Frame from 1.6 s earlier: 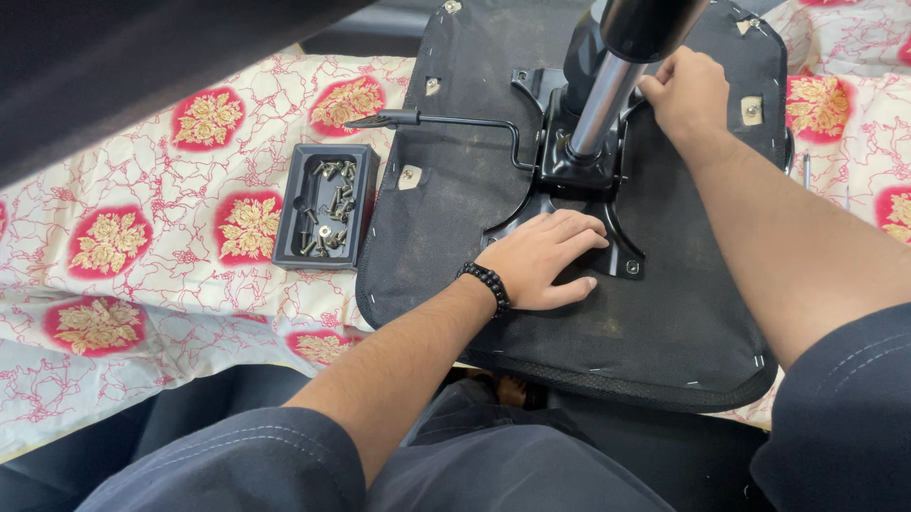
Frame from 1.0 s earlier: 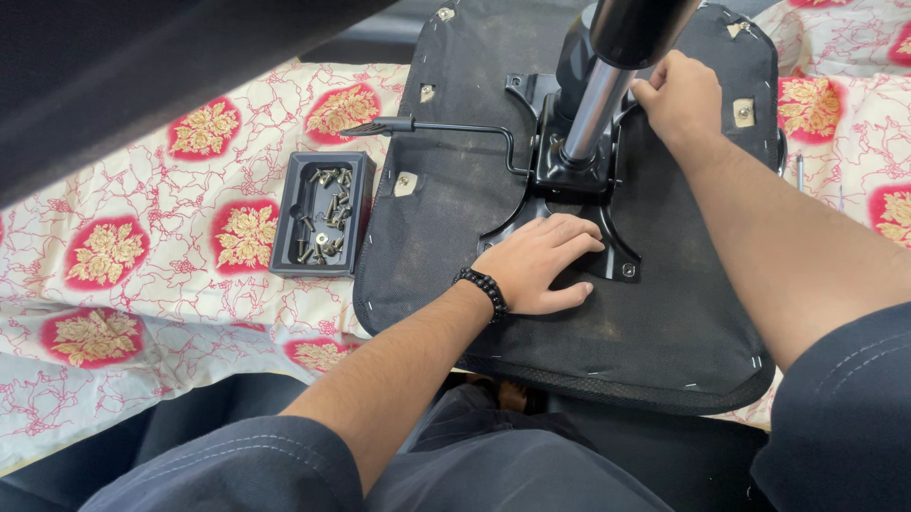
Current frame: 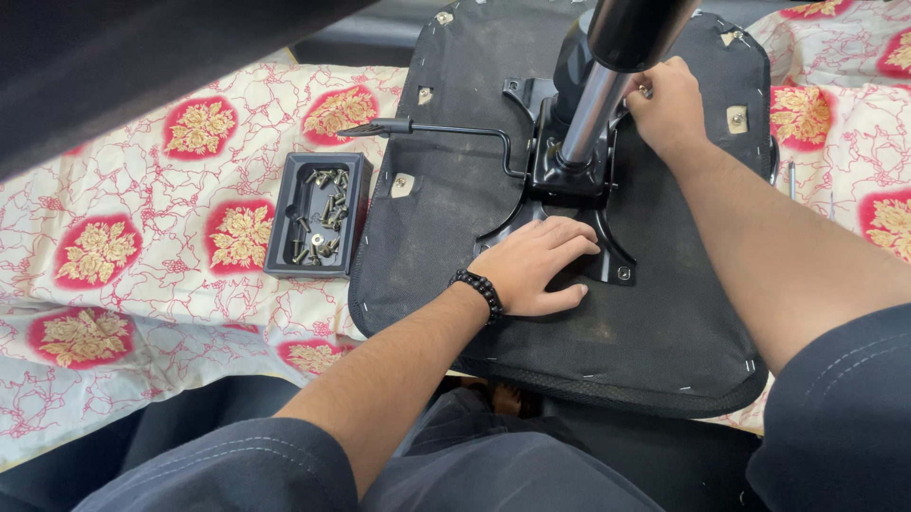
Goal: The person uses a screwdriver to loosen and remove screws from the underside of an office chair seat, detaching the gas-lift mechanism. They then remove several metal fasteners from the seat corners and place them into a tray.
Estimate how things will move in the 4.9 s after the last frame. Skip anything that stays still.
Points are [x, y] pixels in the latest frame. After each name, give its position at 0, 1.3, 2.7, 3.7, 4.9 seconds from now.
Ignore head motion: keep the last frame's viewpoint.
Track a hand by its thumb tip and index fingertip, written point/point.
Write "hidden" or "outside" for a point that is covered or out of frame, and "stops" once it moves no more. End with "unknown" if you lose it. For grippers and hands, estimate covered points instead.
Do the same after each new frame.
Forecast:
right hand: [630, 94]/[633, 91] [625, 92]/[629, 91] [626, 94]/[643, 82] [635, 84]/[640, 79] [628, 97]/[652, 92]

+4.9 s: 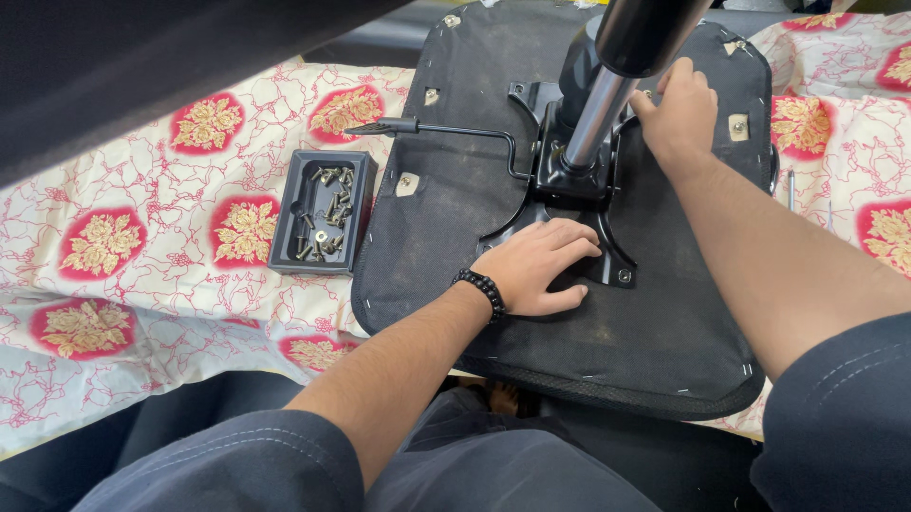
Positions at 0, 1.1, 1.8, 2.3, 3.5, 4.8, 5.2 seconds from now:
metal mounting screw: [653, 95] [646, 91] [644, 91] hidden [652, 86] [674, 73] [636, 232]
right hand: [633, 99]/[656, 95] [640, 97]/[643, 87] [638, 94]/[637, 85] [641, 86]/[646, 85] [637, 91]/[653, 86] [665, 71]/[672, 66] [654, 218]/[661, 227]

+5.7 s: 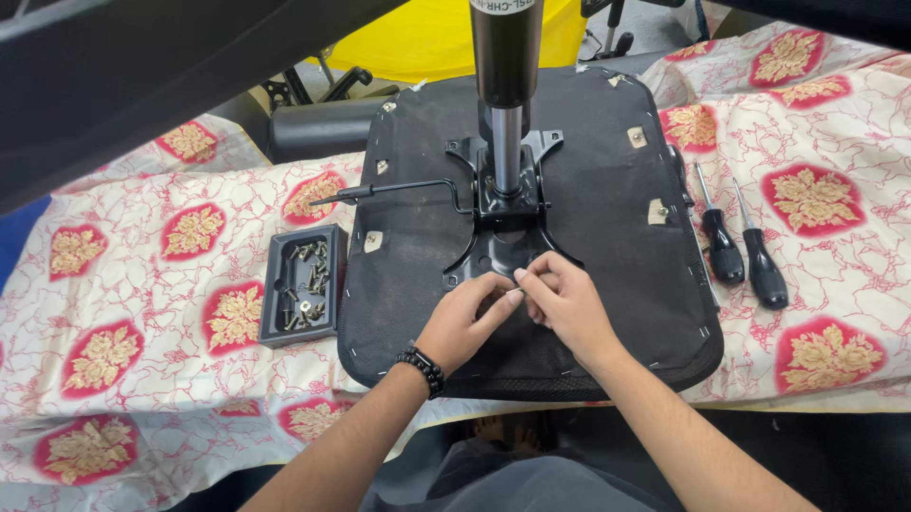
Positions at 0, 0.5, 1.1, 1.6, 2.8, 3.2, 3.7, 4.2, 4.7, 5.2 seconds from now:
metal mounting screw: [514, 289] [424, 277] [282, 281] [275, 291] hidden hidden hidden hidden hidden hidden
left hand: [513, 297]/[511, 292] [416, 285]/[416, 280] [276, 288]/[274, 288] [269, 295]/[264, 296] [336, 275]/[332, 264] [444, 270]/[436, 248] [485, 265]/[473, 244] [483, 250]/[467, 254] [491, 249]/[481, 254] [482, 247]/[475, 251]
right hand: [520, 271]/[525, 283] [509, 276]/[502, 297] [506, 278]/[497, 298] [508, 275]/[500, 293] [517, 268]/[507, 286] [519, 208]/[549, 175] [495, 139]/[512, 126] [485, 135]/[495, 150] [500, 138]/[506, 147] [494, 138]/[497, 148]

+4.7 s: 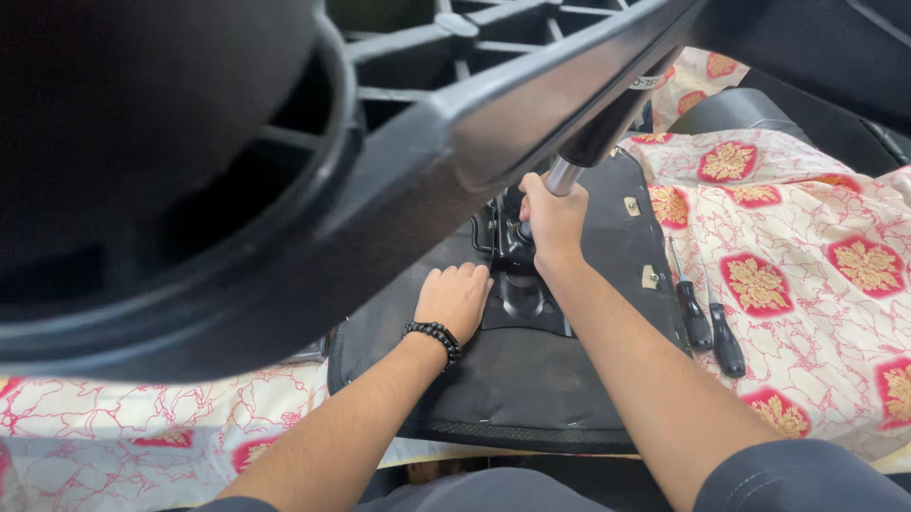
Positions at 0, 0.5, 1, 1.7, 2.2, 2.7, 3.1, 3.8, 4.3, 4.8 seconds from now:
gas-lift chair mechanism with base: [530, 228] [527, 225] [516, 228] [581, 229] [706, 245] [812, 261] [835, 259] [834, 270] [842, 277] [820, 260]
left hand: [491, 283]/[480, 286] [485, 280]/[474, 283] [477, 280]/[463, 285] [537, 278]/[519, 281] [653, 288]/[631, 292] [744, 303]/[720, 305] [778, 307]/[753, 306] [785, 330]/[780, 314] [762, 338]/[756, 326] [747, 337]/[732, 320]
right hand: [527, 182]/[532, 191] [521, 181]/[523, 190] [506, 175]/[511, 184] [577, 168]/[581, 181] [715, 175]/[717, 187] [820, 196]/[824, 208] [862, 194]/[869, 209] [876, 209]/[881, 222] [871, 219]/[873, 232] [851, 218]/[853, 229]

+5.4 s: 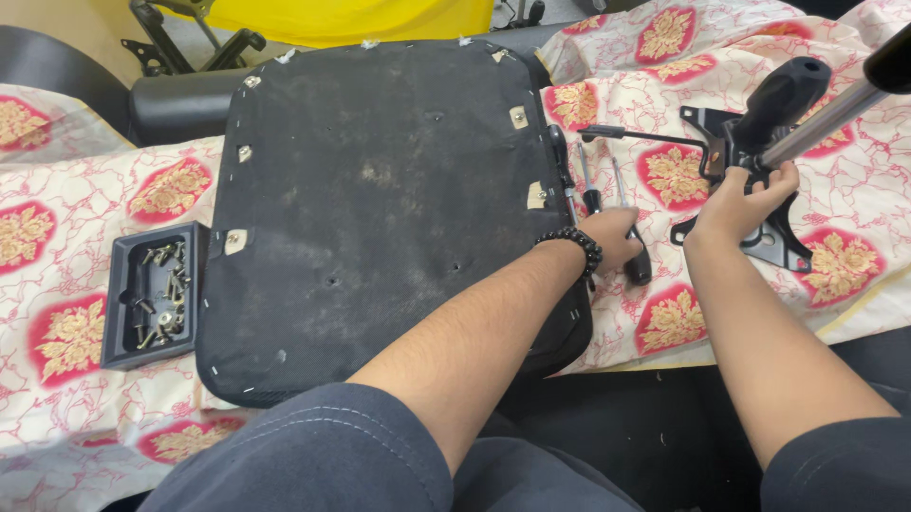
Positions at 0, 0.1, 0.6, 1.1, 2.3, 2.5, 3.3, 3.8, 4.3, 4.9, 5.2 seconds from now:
long black-handled screwdriver: [567, 181] [567, 181] [567, 181] [567, 181] [569, 164] [576, 169] [659, 194] [669, 198] [651, 181] [609, 131] [587, 110]
left hand: [636, 244]/[632, 227] [624, 234]/[624, 207] [437, 217]/[449, 199] [431, 218]/[444, 204] [501, 200]/[498, 205] [506, 209]/[499, 222] [514, 205]/[515, 188] [529, 190]/[534, 187] [532, 197]/[532, 190] [540, 189]/[545, 179] [545, 182]/[541, 184]
right hand: [738, 171]/[783, 159] [724, 179]/[764, 166] [586, 212]/[597, 196] [576, 202]/[583, 196] [585, 148]/[567, 159] [591, 154]/[586, 164] [600, 182]/[603, 185] [610, 178]/[613, 188] [590, 171]/[595, 178] [557, 146]/[559, 160] [545, 132]/[551, 133]

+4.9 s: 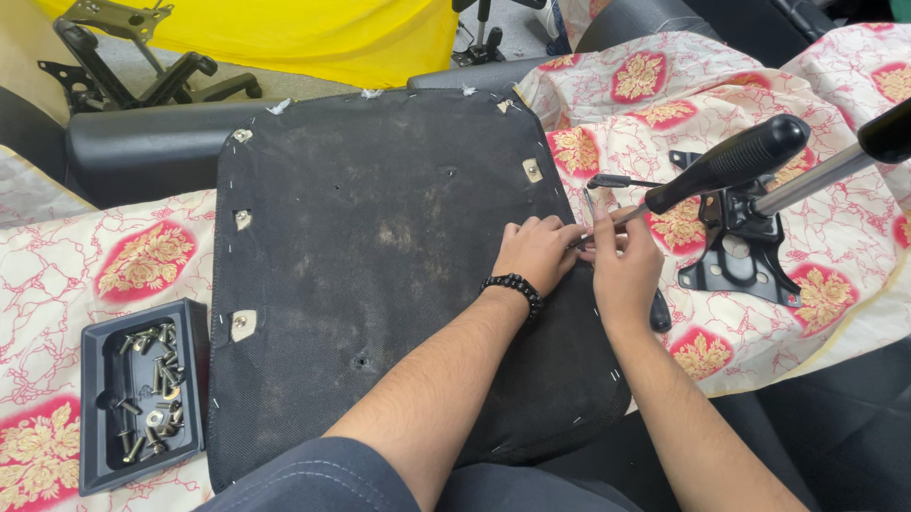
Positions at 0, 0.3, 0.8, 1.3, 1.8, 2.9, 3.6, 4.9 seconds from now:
long black-handled screwdriver: [658, 201] [636, 182] [646, 167] [651, 172] [646, 181] [644, 179] [637, 179] [635, 176]
right hand: [600, 214]/[600, 225] [590, 203]/[591, 200] [638, 156]/[649, 147] [637, 175]/[653, 156] [657, 179]/[660, 159] [657, 177]/[646, 166] [654, 175]/[640, 157] [641, 177]/[646, 159]

